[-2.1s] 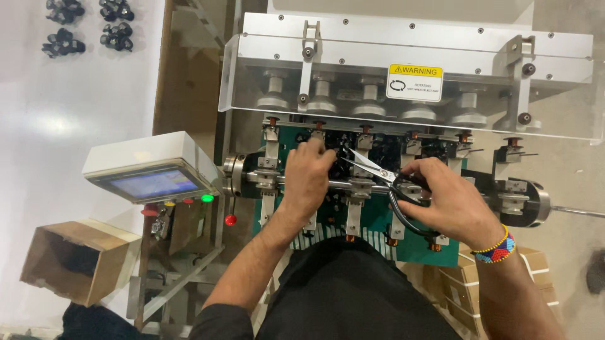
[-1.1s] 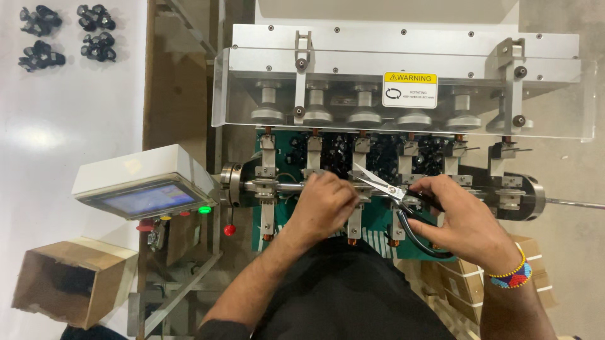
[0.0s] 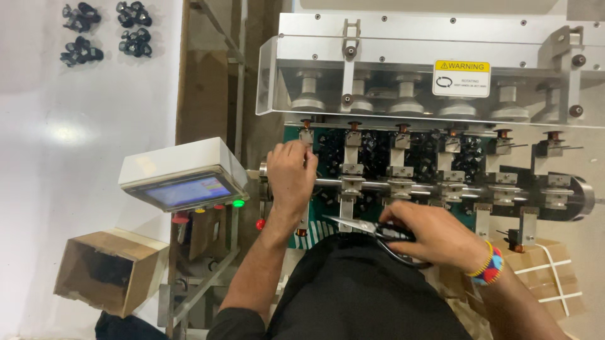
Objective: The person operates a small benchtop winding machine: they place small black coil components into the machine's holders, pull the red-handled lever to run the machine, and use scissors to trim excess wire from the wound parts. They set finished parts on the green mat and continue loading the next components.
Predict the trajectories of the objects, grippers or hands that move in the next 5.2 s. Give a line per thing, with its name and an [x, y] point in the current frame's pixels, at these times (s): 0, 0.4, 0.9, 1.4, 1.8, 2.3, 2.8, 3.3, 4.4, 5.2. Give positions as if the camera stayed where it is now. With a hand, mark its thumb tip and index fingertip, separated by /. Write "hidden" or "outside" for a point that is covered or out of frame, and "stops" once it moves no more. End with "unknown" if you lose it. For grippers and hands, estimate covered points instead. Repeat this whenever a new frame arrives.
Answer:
black-handled scissors: [378, 230] [443, 277] hidden hidden hidden hidden hidden hidden hidden hidden
small black copper-wound coil: [518, 247] [518, 247] [518, 247] [518, 247] [518, 247] [518, 243] [447, 313] [399, 316] [415, 283] [435, 288]
white tape strip: hidden hidden [426, 245] [426, 245] [426, 245] [426, 245] [426, 245] [426, 245] [422, 244] [431, 305]
left hand: [312, 150]/[309, 148] [324, 145]/[322, 146] [404, 196]/[392, 191] [544, 258]/[552, 253] [474, 241]/[466, 245] [460, 268]/[455, 269] [427, 312]/[438, 292] [386, 308]/[391, 295] [411, 290]/[403, 272] [421, 302]/[438, 286]
right hand: [391, 245]/[384, 219] [445, 282]/[441, 269] [463, 191]/[478, 177] [452, 280]/[451, 267] [491, 280]/[488, 271] [500, 232]/[488, 239] [435, 286]/[439, 310] [409, 304]/[405, 301] [421, 231]/[419, 227] [433, 293]/[433, 279]

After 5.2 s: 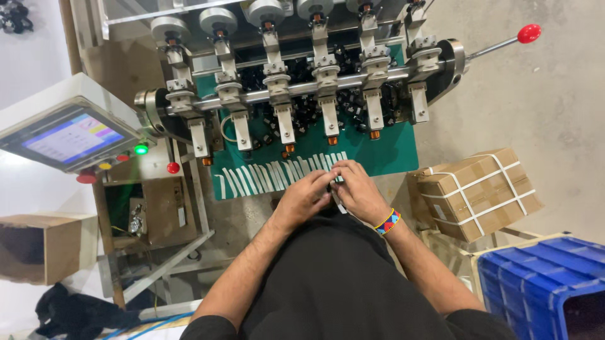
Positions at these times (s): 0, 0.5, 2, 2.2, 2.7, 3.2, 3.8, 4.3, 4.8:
small black copper-wound coil: [336, 179] [307, 184] [384, 148] stops
small black copper-wound coil: [375, 135] [375, 135] [375, 135] [375, 135] [371, 134] [315, 182] [312, 201] [343, 173] [330, 192]
white tape strip: [338, 199] [313, 191] hidden hidden hidden hidden hidden hidden hidden
left hand: [328, 198]/[335, 174] [298, 189]/[303, 177] [368, 123]/[377, 110] [348, 148]/[342, 147] [356, 167]/[355, 163] [311, 192]/[313, 173] [307, 204]/[312, 189] [334, 180]/[334, 165] [327, 203]/[318, 188]
right hand: [338, 186]/[334, 173] [323, 197]/[325, 195] [383, 148]/[389, 138] [389, 154]/[393, 143] [369, 133]/[362, 145] [325, 179]/[321, 199] [323, 191]/[324, 191] [339, 202]/[337, 208] [342, 150]/[344, 149]

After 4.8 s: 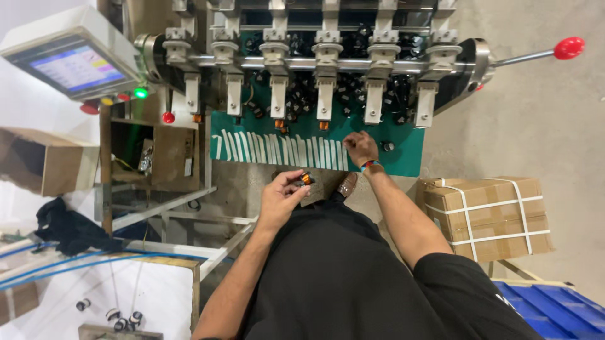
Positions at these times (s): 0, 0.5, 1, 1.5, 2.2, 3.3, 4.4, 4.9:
small black copper-wound coil: [306, 178] [306, 167] [274, 157] [277, 171] [323, 173] [395, 143] stops
small black copper-wound coil: [323, 126] [323, 126] [323, 126] [323, 126] [323, 126] [320, 154] [277, 153] [321, 148]
white tape strip: [345, 156] [316, 191] [290, 171] [286, 172] hidden hidden hidden hidden
left hand: [307, 189]/[302, 172] [309, 181]/[312, 156] [276, 165]/[281, 151] [278, 174]/[289, 155] [325, 181]/[323, 153] [299, 168]/[296, 147] [283, 162]/[287, 145] [319, 158]/[318, 139]
right hand: [344, 139]/[345, 139] [314, 174]/[314, 160] [297, 188]/[296, 188] [292, 173]/[296, 162] [329, 186]/[329, 172] [326, 148]/[321, 165] [296, 183]/[298, 190] [320, 179]/[319, 188]

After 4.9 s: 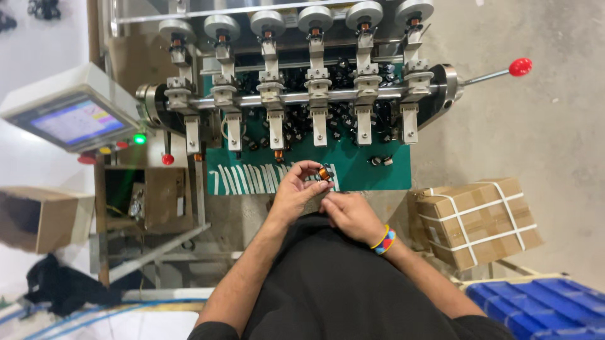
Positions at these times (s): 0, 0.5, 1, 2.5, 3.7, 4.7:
small black copper-wound coil: [324, 174] [303, 191] [289, 187] [325, 198] [336, 162] [336, 162]
small black copper-wound coil: [279, 154] [279, 154] [279, 154] [279, 154] [279, 154] [287, 205]
white tape strip: [335, 177] [335, 177] [303, 206] [328, 196] hidden hidden
left hand: [322, 183]/[318, 166] [303, 200]/[296, 186] [297, 198]/[292, 178] [322, 208]/[325, 174] [284, 162]/[287, 161] [277, 206]/[286, 195]
right hand: [326, 203]/[325, 212] [337, 169]/[334, 162] [306, 204]/[303, 193] [332, 190]/[333, 187] [297, 165]/[292, 162] [295, 195]/[295, 201]

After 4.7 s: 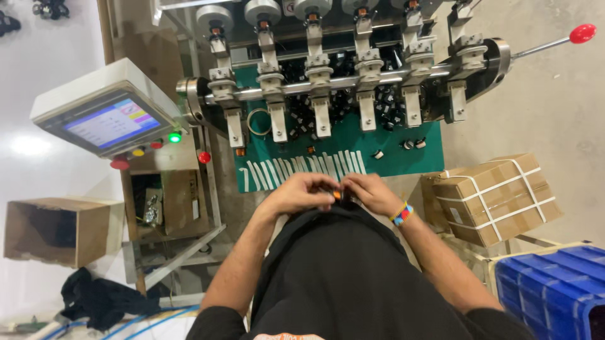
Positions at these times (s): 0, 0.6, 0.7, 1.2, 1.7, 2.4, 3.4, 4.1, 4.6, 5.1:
small black copper-wound coil: [337, 194] [335, 165] [331, 173] [338, 179] [345, 175] [348, 178] [395, 149] [397, 142] stops
small black copper-wound coil: [240, 152] [240, 152] [240, 152] [240, 152] [240, 152] [240, 152] [240, 152] [241, 151] [280, 188] [341, 190]
white tape strip: [360, 161] [360, 161] [360, 161] [358, 163] [350, 177] [349, 178] hidden hidden hidden hidden
left hand: [328, 195]/[335, 183] [335, 173]/[328, 161] [329, 182]/[322, 170] [339, 189]/[330, 176] [341, 184]/[344, 167] [341, 188]/[347, 159] [254, 139]/[234, 132] [255, 174]/[261, 174] [283, 197]/[285, 179] [328, 187]/[330, 173]
right hand: [345, 182]/[343, 189] [358, 179]/[355, 176] [364, 166]/[362, 162] [359, 167]/[356, 166] [349, 185]/[349, 172] [360, 172]/[359, 162] [388, 158]/[389, 148] [245, 150]/[242, 157] [294, 176]/[301, 197] [344, 175]/[342, 178]

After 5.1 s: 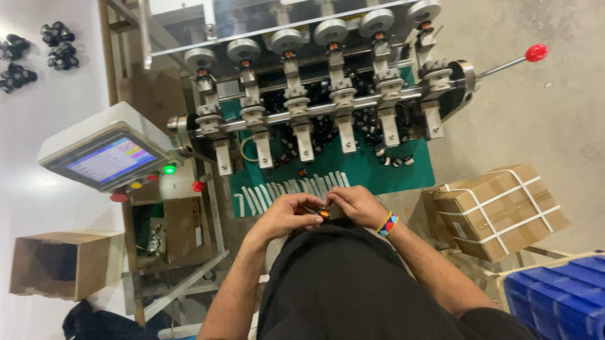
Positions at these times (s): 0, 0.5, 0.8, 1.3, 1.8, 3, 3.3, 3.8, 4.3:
small black copper-wound coil: [323, 213] [332, 182] [319, 204] [309, 199] [305, 196] [378, 192] [379, 168] stops
small black copper-wound coil: [302, 173] [302, 173] [302, 173] [302, 173] [302, 173] [302, 173] [297, 174] [335, 194] [318, 199]
white tape strip: [345, 179] [345, 179] [345, 186] [326, 216] [315, 206] hidden hidden hidden hidden
left hand: [315, 211]/[317, 197] [328, 192]/[320, 180] [317, 214]/[310, 202] [317, 211]/[311, 187] [305, 205]/[307, 191] [331, 193]/[316, 189] [309, 175]/[297, 167] [326, 202]/[321, 180] [310, 201]/[317, 197]
right hand: [329, 198]/[329, 201] [350, 201]/[345, 201] [344, 178]/[341, 171] [323, 207]/[319, 196] [327, 215]/[326, 214] [375, 194]/[375, 191] [379, 192]/[377, 184] [338, 203]/[331, 185] [320, 210]/[313, 185]

